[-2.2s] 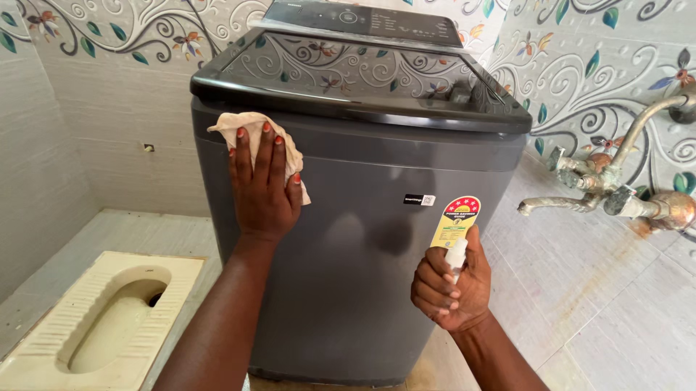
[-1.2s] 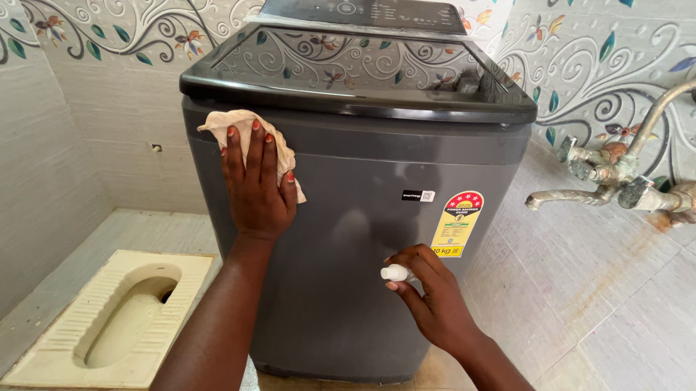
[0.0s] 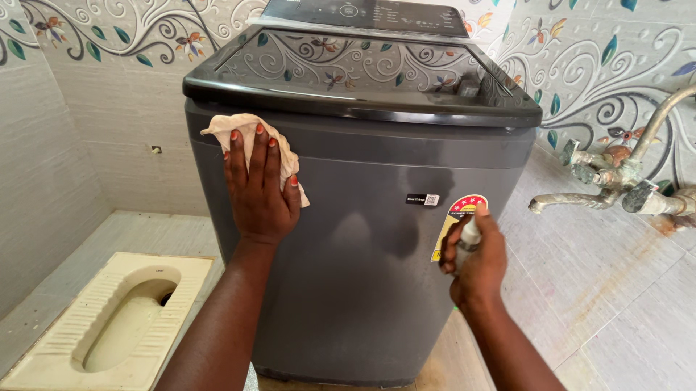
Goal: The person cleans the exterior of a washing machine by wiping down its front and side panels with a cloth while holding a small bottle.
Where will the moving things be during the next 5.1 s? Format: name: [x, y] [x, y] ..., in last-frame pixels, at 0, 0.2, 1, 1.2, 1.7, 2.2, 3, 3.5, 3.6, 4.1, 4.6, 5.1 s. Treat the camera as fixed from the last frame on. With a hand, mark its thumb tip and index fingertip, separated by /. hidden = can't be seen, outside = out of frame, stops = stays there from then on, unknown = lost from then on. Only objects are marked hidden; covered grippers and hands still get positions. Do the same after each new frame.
beige cloth: [254, 144] [254, 144] [258, 144] [255, 143] [251, 144] [295, 148] [493, 143] [406, 160] [408, 156] [513, 127] [505, 192] [517, 152]
small white spray bottle: [468, 241] [497, 224] [549, 225] [507, 236] [455, 251] [465, 263] [454, 289] [448, 295] [446, 293] [445, 291] [447, 293] [441, 292]
left hand: [289, 176]/[273, 140] [289, 175]/[272, 140] [292, 175]/[273, 139] [290, 175]/[271, 139] [287, 177]/[270, 141] [322, 185]/[316, 147] [489, 184]/[524, 140] [403, 194]/[429, 164] [410, 190]/[433, 160] [505, 175]/[525, 144] [477, 216]/[513, 200] [511, 191]/[523, 156]
right hand: [485, 210]/[461, 238] [516, 198]/[489, 222] [577, 193]/[545, 219] [523, 203]/[501, 233] [473, 221]/[446, 246] [450, 265]/[459, 249] [441, 291]/[454, 260] [437, 299]/[449, 265] [435, 297]/[448, 263] [436, 297]/[446, 264] [437, 297]/[436, 282] [432, 297]/[437, 272]

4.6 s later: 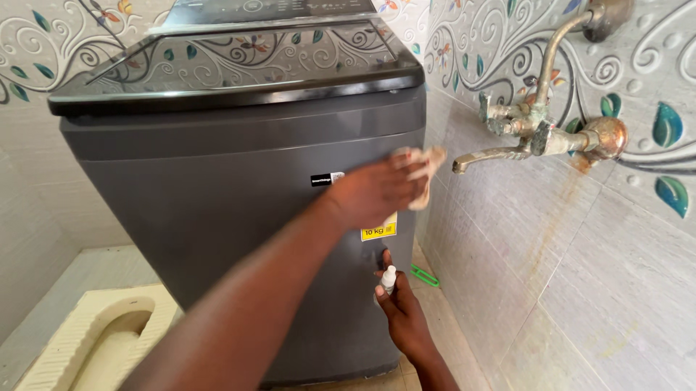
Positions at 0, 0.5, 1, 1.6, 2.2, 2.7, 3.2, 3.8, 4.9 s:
beige cloth: [419, 174] [425, 133] [384, 145] [236, 166] [374, 193] [232, 174] [331, 164] [206, 210] [315, 210]
left hand: [398, 202]/[427, 180] [427, 171]/[432, 137] [366, 185]/[398, 161] [274, 200]/[265, 163] [372, 218]/[395, 189] [246, 212]/[256, 179] [358, 205]/[354, 166] [242, 240]/[236, 206] [310, 249]/[335, 218]
right hand: [378, 287]/[378, 272] [375, 288]/[380, 262] [376, 291]/[386, 257] stops

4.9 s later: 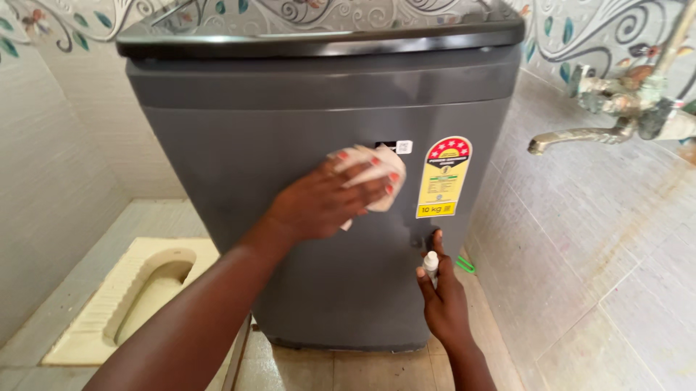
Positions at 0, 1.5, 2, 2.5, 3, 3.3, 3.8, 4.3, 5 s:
beige cloth: [368, 176] [283, 143] [377, 100] [502, 184] [471, 140] [486, 185] [345, 154] [306, 156] [304, 156]
small white spray bottle: [431, 266] [428, 267] [421, 270] [439, 279] [439, 277] [490, 280] [463, 295] [437, 299] [471, 289]
left hand: [359, 216]/[390, 187] [310, 184]/[314, 147] [420, 146]/[409, 97] [482, 222]/[495, 195] [471, 187]/[494, 156] [467, 227]/[479, 199] [339, 202]/[365, 175] [319, 190]/[339, 166] [315, 189]/[334, 164]
right hand: [421, 268]/[437, 236] [419, 269]/[442, 236] [413, 272]/[439, 235] [427, 281]/[440, 257] [431, 278]/[437, 251] [487, 274]/[485, 268] [483, 273]/[452, 289] [443, 274]/[431, 303] [491, 270]/[464, 288]

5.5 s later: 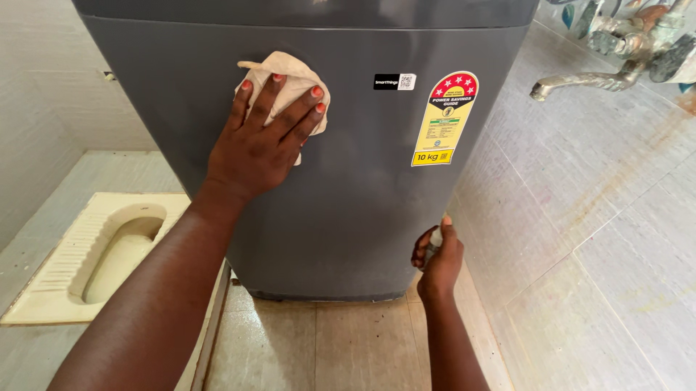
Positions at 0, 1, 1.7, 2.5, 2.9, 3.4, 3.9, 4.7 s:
beige cloth: [284, 93] [400, 163] [374, 137] [442, 212] [438, 149] [447, 187] [389, 188] [401, 216]
small white spray bottle: [433, 247] [446, 252] [430, 257] [432, 261] stops
left hand: [304, 133]/[321, 102] [420, 205]/[424, 168] [362, 180]/[393, 150] [432, 243]/[451, 214] [414, 185]/[444, 159] [435, 213]/[458, 186] [366, 212]/[401, 194] [379, 230]/[410, 215]
right hand: [450, 220]/[428, 244] [454, 243]/[445, 233] [447, 245]/[428, 243] [456, 249]/[431, 250] [453, 247]/[428, 253] [459, 249]/[436, 253] [450, 243]/[426, 253] [452, 246]/[432, 255]

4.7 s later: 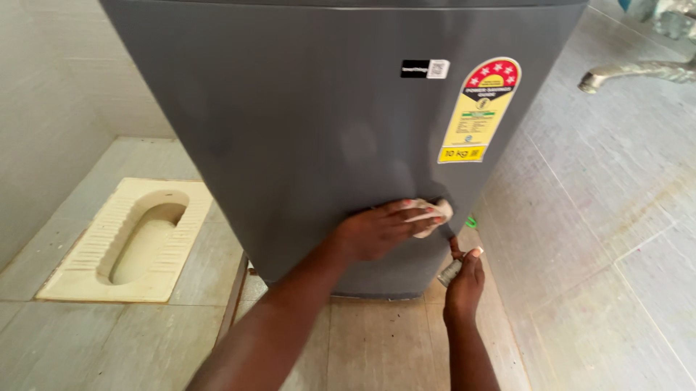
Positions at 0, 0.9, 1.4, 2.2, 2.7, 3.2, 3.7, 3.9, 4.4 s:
beige cloth: [424, 215] [361, 174] [281, 181] [249, 230] stops
small white spray bottle: [457, 267] [450, 267] [453, 263] [333, 255] [295, 222] [296, 226] [279, 223] [307, 208] [353, 225]
left hand: [400, 229]/[435, 215] [398, 206]/[386, 176] [307, 208]/[303, 180] [261, 224]/[238, 219] stops
right hand: [478, 249]/[455, 257] [467, 250]/[458, 240] [464, 245]/[457, 247] [338, 234]/[328, 252] [290, 197]/[293, 230] [293, 201]/[296, 234] [257, 218]/[282, 224] [288, 195]/[307, 213] [342, 233]/[350, 262]

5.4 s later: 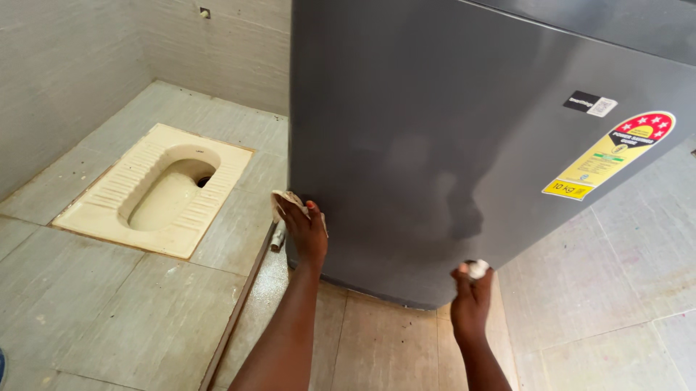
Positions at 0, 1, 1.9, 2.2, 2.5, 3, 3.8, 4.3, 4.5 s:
beige cloth: [294, 207] [426, 219] [287, 170] [399, 125] [337, 149] [287, 180] [468, 182] [423, 51] [497, 62]
small white spray bottle: [476, 270] [486, 284] [485, 288] [489, 288] [487, 286] [486, 287] [482, 282] stops
left hand: [311, 202]/[277, 194] [449, 252]/[444, 218] [314, 157]/[273, 152] [438, 163]/[408, 119] [377, 178]/[357, 139] [317, 181]/[280, 171] [450, 222]/[487, 186] [497, 121]/[456, 54] [555, 138]/[526, 71]
right hand: [464, 267]/[464, 266] [481, 277]/[486, 275] [481, 276]/[488, 268] [483, 276]/[494, 267] [481, 275]/[492, 270] [481, 278]/[490, 269] [472, 278]/[476, 282] [469, 275]/[472, 274] [471, 274]/[487, 266]

